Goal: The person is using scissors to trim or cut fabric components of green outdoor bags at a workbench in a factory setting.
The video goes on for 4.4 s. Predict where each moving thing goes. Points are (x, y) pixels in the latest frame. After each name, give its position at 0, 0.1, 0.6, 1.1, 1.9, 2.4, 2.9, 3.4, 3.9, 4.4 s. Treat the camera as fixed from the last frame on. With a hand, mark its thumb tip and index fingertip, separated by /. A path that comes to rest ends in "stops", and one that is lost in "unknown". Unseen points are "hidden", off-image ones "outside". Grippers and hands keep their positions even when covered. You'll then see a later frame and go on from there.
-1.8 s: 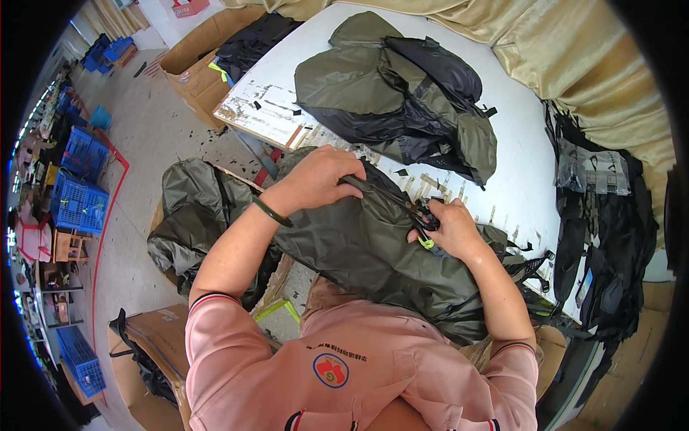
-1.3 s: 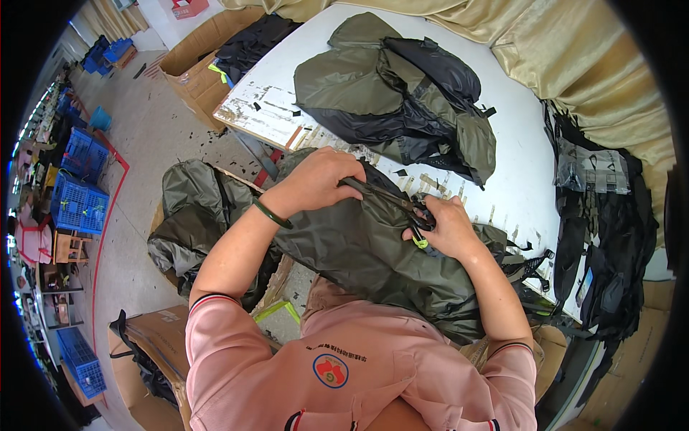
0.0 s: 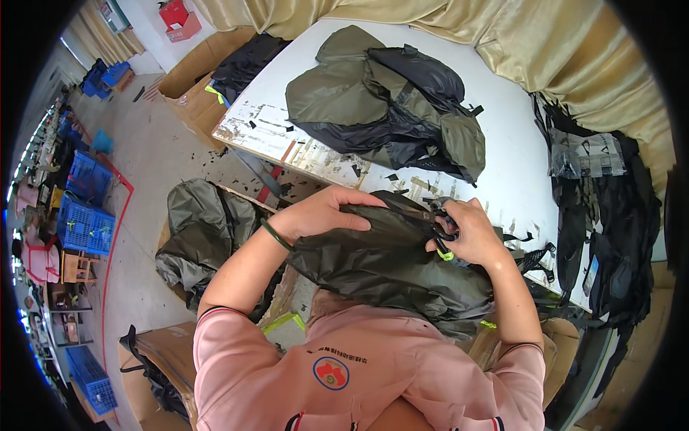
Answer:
black scissors with neon-yellow wrap: (433, 220) (433, 220) (443, 223) (525, 78) (569, 304) (460, 335) (510, 291) (508, 284) (512, 285) (513, 280)
olive-green and black bag: (382, 259) (382, 259) (381, 259) (418, 174) (455, 203) (426, 268) (442, 274) stops
left hand: (366, 229)/(384, 208) (367, 230)/(385, 210) (370, 232)/(387, 211) (378, 309)/(381, 290) (217, 109)/(221, 93) (482, 251)/(501, 235) (482, 265)/(490, 258) (478, 269)/(487, 263) stops
right hand: (427, 249)/(449, 226) (427, 251)/(449, 228) (428, 248)/(448, 228) (477, 63)/(496, 62) (550, 296)/(557, 294) (449, 332)/(459, 334) (501, 311)/(521, 304) (502, 305)/(521, 295) (507, 304)/(526, 297) (508, 300)/(527, 292)

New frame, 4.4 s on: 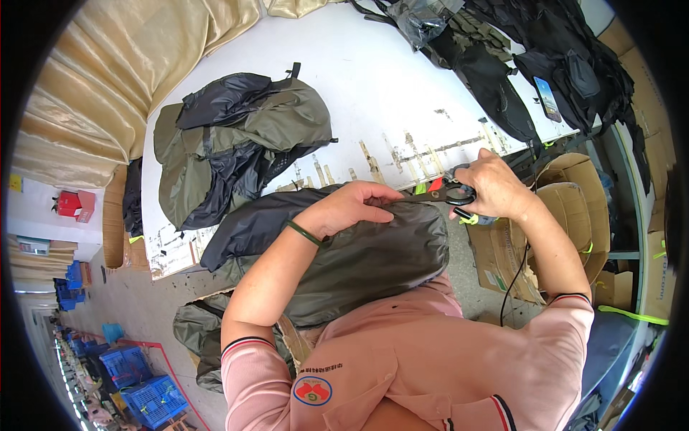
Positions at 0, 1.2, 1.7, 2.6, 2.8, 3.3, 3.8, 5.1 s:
black scissors with neon-yellow wrap: (444, 194) (449, 191) (413, 194) (427, 189) (407, 197) (406, 193) (404, 196) (455, 147)
olive-green and black bag: (355, 256) (345, 260) (339, 262) (337, 262) (337, 261) (335, 262) (335, 264) (336, 247)
left hand: (389, 223)/(403, 203) (348, 238)/(351, 225) (345, 237)/(350, 224) (345, 235)/(350, 223) (345, 235)/(350, 223) (345, 235)/(350, 223) (346, 236)/(350, 224) (289, 241)/(281, 234)
right hand: (455, 217)/(472, 192) (443, 208)/(453, 193) (436, 214)/(441, 180) (437, 217)/(447, 185) (428, 219)/(436, 185) (428, 213)/(434, 178) (426, 212)/(431, 186) (461, 161)/(470, 148)

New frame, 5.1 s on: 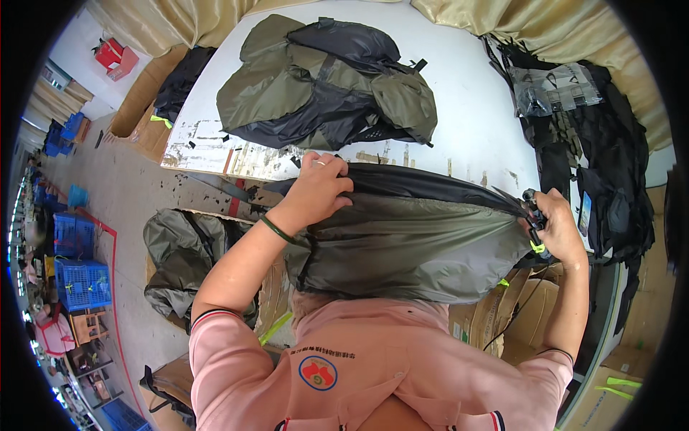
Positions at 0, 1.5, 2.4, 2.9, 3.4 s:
black scissors with neon-yellow wrap: (530, 211) (510, 200) (403, 203) (376, 202) (385, 203)
olive-green and black bag: (398, 235) (393, 234) (371, 254) (368, 258) (365, 257)
left hand: (348, 206)/(346, 194) (345, 224)/(341, 207) (333, 213)/(330, 209) stops
right hand: (527, 223)/(540, 218) (510, 217)/(516, 210) (415, 229)/(436, 203) (389, 228)/(409, 199) (394, 226)/(415, 203)

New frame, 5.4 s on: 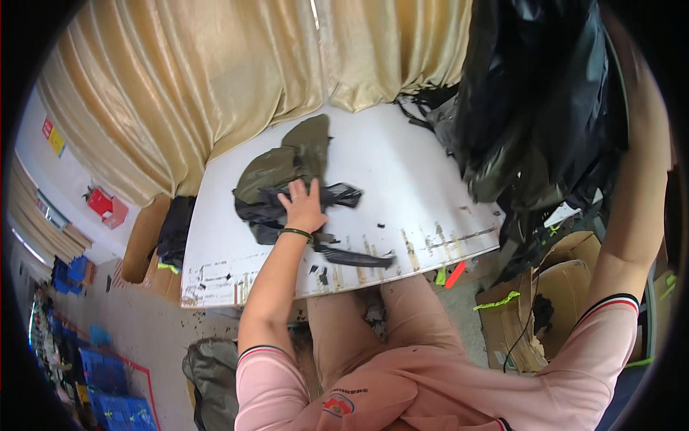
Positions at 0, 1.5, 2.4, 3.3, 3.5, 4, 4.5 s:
black scissors with neon-yellow wrap: hidden (434, 278) (467, 232) (481, 265) (481, 269) (477, 272) (478, 274)
olive-green and black bag: hidden (367, 293) (384, 297) (394, 317) stops
olive-green bag piece with black mesh straps: (282, 185) (271, 172) stops
left hand: (337, 220)/(322, 183) (318, 302)/(316, 281) (358, 269)/(355, 258) (443, 290)/(443, 283) stops

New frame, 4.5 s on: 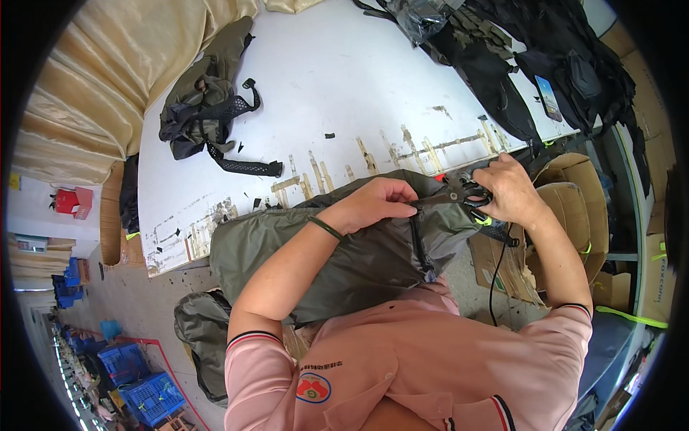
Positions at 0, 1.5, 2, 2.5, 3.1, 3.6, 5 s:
black scissors with neon-yellow wrap: (461, 196) (379, 197) (319, 213) (321, 217) (320, 219) (311, 224) (311, 221)
olive-green and black bag: (357, 254) (315, 261) (289, 273) (284, 280) (284, 284) (282, 288) (288, 289)
left hand: (413, 214)/(417, 208) (262, 255)/(249, 242) (260, 255)/(247, 243) (258, 257)/(246, 246) (260, 260)/(247, 249) (262, 261)/(249, 250) (256, 276)/(256, 250)
right hand: (479, 202)/(487, 188) (389, 220)/(400, 187) (336, 229)/(340, 204) (332, 242)/(340, 211) (330, 244)/(338, 214) (320, 247)/(331, 218) (322, 252)/(331, 220)

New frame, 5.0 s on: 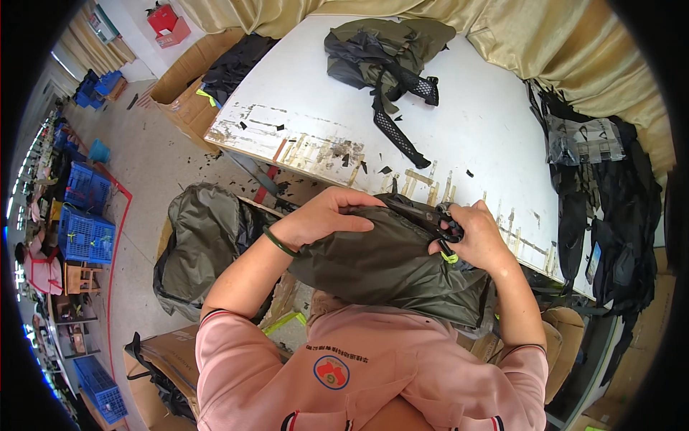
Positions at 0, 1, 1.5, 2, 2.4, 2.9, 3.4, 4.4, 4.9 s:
black scissors with neon-yellow wrap: (441, 223) hidden hidden (482, 315) (487, 323) (527, 286) (519, 288) (525, 270) (512, 278)
olive-green and black bag: (388, 259) (498, 54) (475, 125) (430, 250) (434, 260) (458, 271) (453, 273) (452, 275) (443, 239)
left hand: (369, 227)/(384, 207) (383, 229)/(387, 200) (204, 38)/(216, 20) (428, 212)/(438, 187) (494, 241)/(498, 230) (491, 270)/(505, 260) (485, 275)/(501, 266) (492, 275)/(507, 267) (470, 276)/(483, 276)

